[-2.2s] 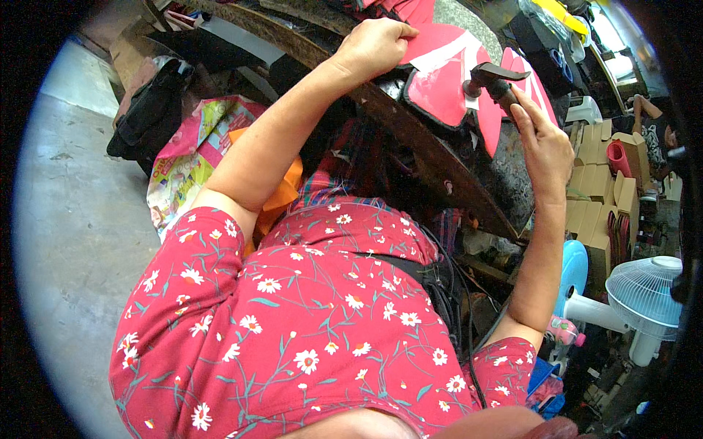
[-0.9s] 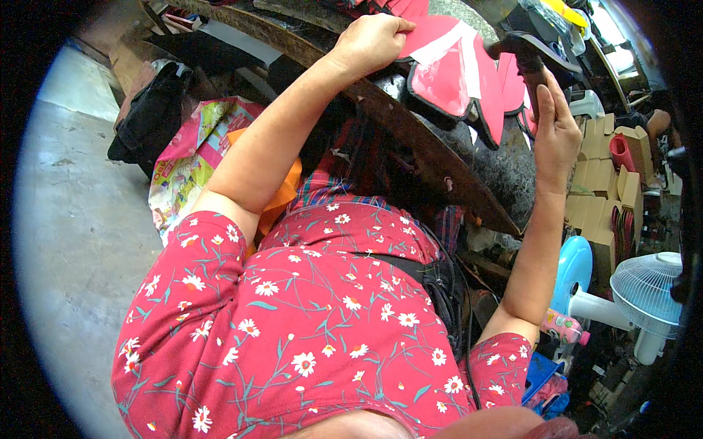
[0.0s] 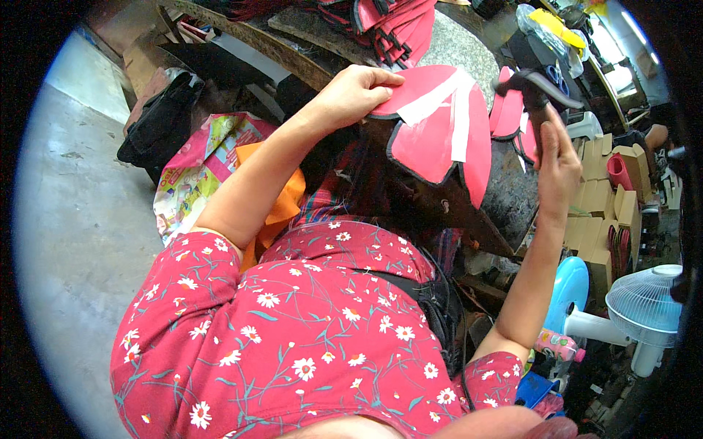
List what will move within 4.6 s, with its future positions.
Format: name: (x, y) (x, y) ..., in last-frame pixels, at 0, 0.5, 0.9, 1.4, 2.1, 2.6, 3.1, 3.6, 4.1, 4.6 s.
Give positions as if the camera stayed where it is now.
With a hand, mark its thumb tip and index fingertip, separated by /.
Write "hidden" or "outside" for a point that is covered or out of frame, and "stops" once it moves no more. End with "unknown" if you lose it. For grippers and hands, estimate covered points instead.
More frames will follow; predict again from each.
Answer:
black claw hammer: (536, 103) (529, 83) (510, 111) (519, 178) (514, 177) (512, 176) (512, 176) (526, 201) (494, 98) (497, 87)
red shoe upper with white tape strips: (439, 121) (438, 135) (433, 141) outside hidden hidden hidden hidden hidden hidden
red shoe upper with white tape strips: (512, 110) (512, 110) (512, 110) (512, 110) (512, 110) (530, 114) (536, 116) (471, 100) (459, 137) (450, 143)
left hand: (389, 92)/(400, 81) (388, 105)/(400, 91) (391, 106)/(411, 88) outside (444, 5)/outside (506, 108)/(495, 80) (505, 102)/(508, 84) (431, 61)/(435, 52) (409, 98)/(412, 88) (397, 104)/(402, 92)
right hand: (539, 128)/(541, 112) (527, 95)/(529, 82) (522, 128)/(524, 114) (524, 195)/(532, 177) (519, 194)/(527, 177) (517, 193)/(526, 175) (517, 193)/(525, 175) (532, 208)/(540, 191) (505, 108)/(507, 99) (510, 96)/(513, 87)

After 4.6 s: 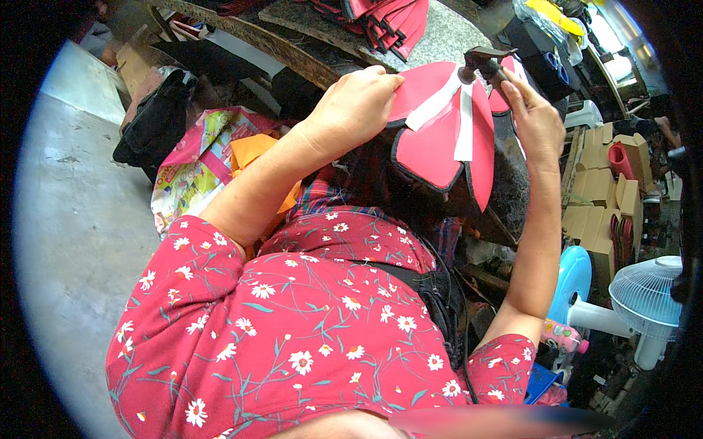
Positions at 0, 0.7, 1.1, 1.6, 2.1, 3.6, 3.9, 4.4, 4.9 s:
black claw hammer: (494, 72) (485, 86) (481, 87) (490, 77) (522, 97) (512, 149) stops
red shoe upper with white tape strips: (445, 126) (453, 107) (457, 95) (436, 93) (442, 73) hidden hidden hidden hidden
left hand: (392, 91)/(397, 79) (415, 65)/(420, 59) (415, 62)/(418, 55) (393, 52)/(400, 43) (392, 40)/(396, 36) outside outside (140, 8)/outside (99, 37)/outside
right hand: (507, 82)/(510, 72) (496, 98)/(497, 84) (494, 99)/(496, 88) (507, 87)/(508, 78) (529, 114)/(529, 99) (517, 166)/(526, 145) stops

